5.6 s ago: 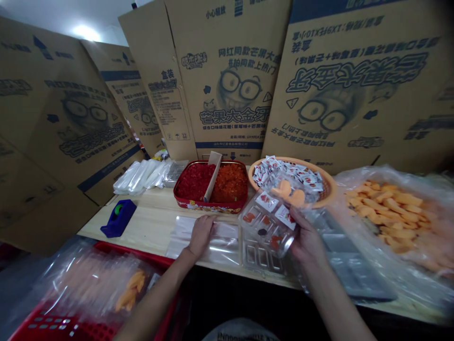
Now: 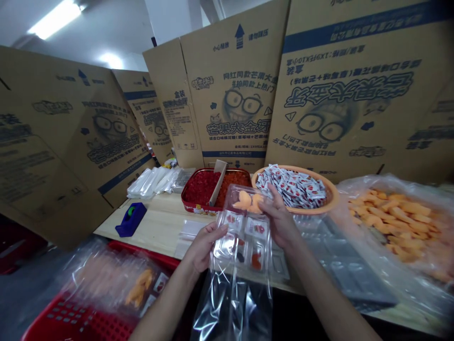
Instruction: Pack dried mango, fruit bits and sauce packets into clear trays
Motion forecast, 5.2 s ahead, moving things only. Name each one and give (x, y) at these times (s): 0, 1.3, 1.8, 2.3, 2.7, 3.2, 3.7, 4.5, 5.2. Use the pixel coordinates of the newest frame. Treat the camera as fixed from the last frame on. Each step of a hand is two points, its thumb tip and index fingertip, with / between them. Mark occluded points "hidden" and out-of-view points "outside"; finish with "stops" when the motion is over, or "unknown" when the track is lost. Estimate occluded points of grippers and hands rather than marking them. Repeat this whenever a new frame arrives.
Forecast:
clear tray prefilled with mango, packets and fruit bits: (245, 229) (139, 298) (151, 275) stops
clear plastic bag: (236, 289) (120, 301) (140, 266) stops
clear compartment tray: (340, 260) (340, 260) (340, 260) (340, 260) (319, 271) (317, 272) (319, 271) (315, 277) (304, 269)
left hand: (228, 227)/(231, 228) (114, 295)/(122, 292) unknown

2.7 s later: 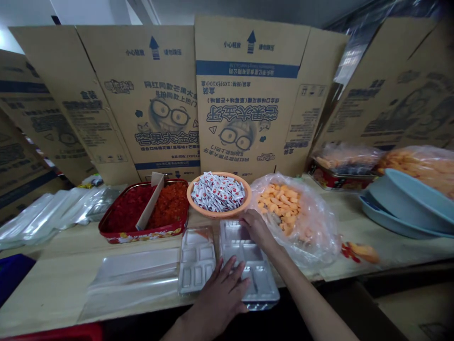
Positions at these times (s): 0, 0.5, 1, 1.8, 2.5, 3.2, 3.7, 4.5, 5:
clear compartment tray: (246, 261) (247, 262) (246, 261) (245, 265) (237, 260) (201, 248) (188, 246) (178, 249) (175, 250)
orange dried mango slice: hidden hidden hidden hidden (228, 222) (199, 222) (172, 224) (165, 228) (161, 229)
orange dried mango slice: hidden hidden hidden hidden hidden (211, 217) (187, 221) (176, 223) (172, 224)
left hand: (243, 307)/(251, 281) (241, 308)/(251, 281) (232, 268)/(218, 235) (234, 246)/(222, 232) (228, 239)/(216, 226) (198, 243)/(191, 227) (172, 246)/(167, 231) (163, 249)/(161, 234) (160, 257)/(157, 236)
right hand: (240, 221)/(240, 222) (236, 221)/(234, 222) (242, 212)/(238, 210) (271, 200)/(272, 198) (278, 197)/(276, 195) (211, 209)/(211, 210) (191, 213)/(191, 211) (214, 201)/(213, 201) (214, 197)/(214, 196)

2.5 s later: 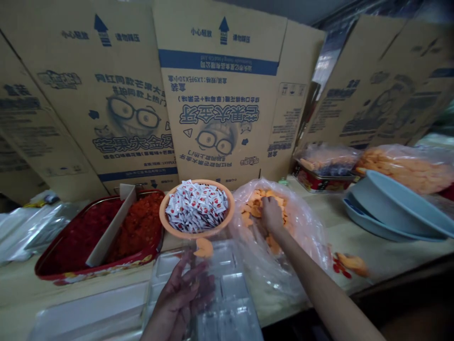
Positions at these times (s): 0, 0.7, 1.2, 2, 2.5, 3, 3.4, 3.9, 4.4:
clear compartment tray: (216, 294) (178, 281) (166, 277) (155, 282) (153, 283) (161, 273) (153, 277) (148, 282) (148, 280)
orange dried mango slice: (204, 248) (166, 254) (130, 260) (123, 264) (118, 265) (117, 264) (104, 265) (93, 273) (93, 271)
orange dried mango slice: hidden (183, 244) (153, 250) (138, 254) (134, 257) (132, 257) (117, 256) (113, 259) (110, 263)
white and red sauce packet: hidden hidden hidden hidden hidden (141, 249) (105, 287) (90, 304) (89, 301)
white and red sauce packet: hidden hidden hidden hidden hidden (157, 251) (139, 289) (127, 283) (123, 288)
white and red sauce packet: hidden hidden hidden hidden hidden (169, 252) (153, 284) (149, 282) (145, 280)
left hand: (200, 279)/(190, 252) (158, 291)/(157, 259) (123, 298)/(126, 267) (113, 301)/(119, 270) (109, 312)/(114, 274) (108, 316)/(117, 271) (98, 320)/(106, 271) (85, 332)/(101, 278) (79, 330)/(93, 275)
right hand: (264, 206)/(262, 204) (183, 234)/(184, 234) (159, 239)/(160, 235) (193, 216)/(193, 216) (191, 212)/(193, 209) (139, 248)/(145, 237) (114, 284)/(117, 275) (106, 275)/(123, 267) (163, 208)/(174, 209)

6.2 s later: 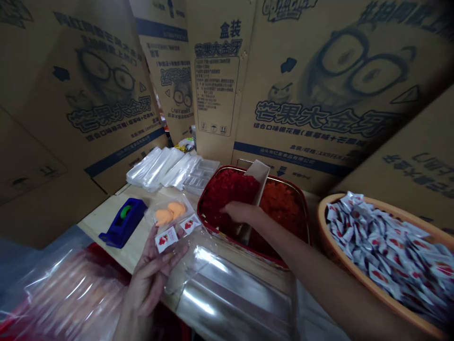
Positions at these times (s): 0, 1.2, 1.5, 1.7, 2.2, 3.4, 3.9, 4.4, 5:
clear compartment tray: (179, 237) (179, 237) (182, 237) (182, 235) (186, 235) (204, 244) (211, 237) (215, 238) (210, 239)
orange dried mango slice: (164, 217) (165, 216) (167, 217) (168, 217) (172, 217) (187, 222) (194, 219) stops
orange dried mango slice: (177, 209) (177, 209) (179, 210) (181, 209) (184, 210) (200, 217) (205, 214) (209, 216) (207, 217)
white and red sauce packet: (166, 240) (166, 237) (168, 239) (170, 238) (174, 238) (192, 242) (199, 238) stops
white and red sauce packet: (189, 224) (189, 224) (191, 224) (192, 225) (196, 225) (214, 233) (220, 229) stops
red fruit bits: hidden hidden hidden hidden hidden (216, 263) (223, 254) (226, 254) (218, 258)
orange fruit bits: hidden hidden hidden hidden hidden hidden hidden (275, 231) (211, 264)
left hand: (167, 252)/(154, 225) (167, 249)/(155, 227) (170, 249)/(157, 225) (171, 249)/(159, 226) (176, 248)/(164, 224) (196, 258)/(184, 226) (205, 252)/(191, 221) (208, 253)/(196, 222) (204, 247)/(197, 222)
right hand: (234, 217)/(224, 218) (241, 234)/(236, 240) (242, 208)/(234, 208) (238, 213)/(234, 205) (232, 214)/(231, 204) (273, 245)/(271, 233) (271, 245)/(266, 240) (274, 236)/(272, 225) (210, 263)/(208, 257)

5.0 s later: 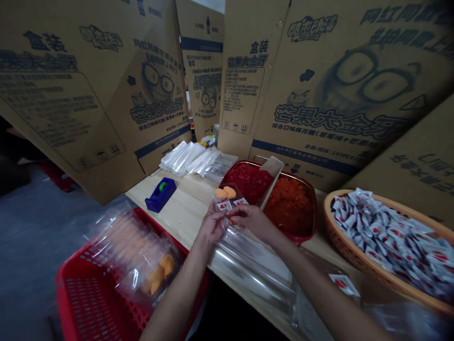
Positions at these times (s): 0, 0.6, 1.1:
right hand: (233, 219)/(230, 217) (243, 214)/(240, 211) (245, 217)/(235, 213)

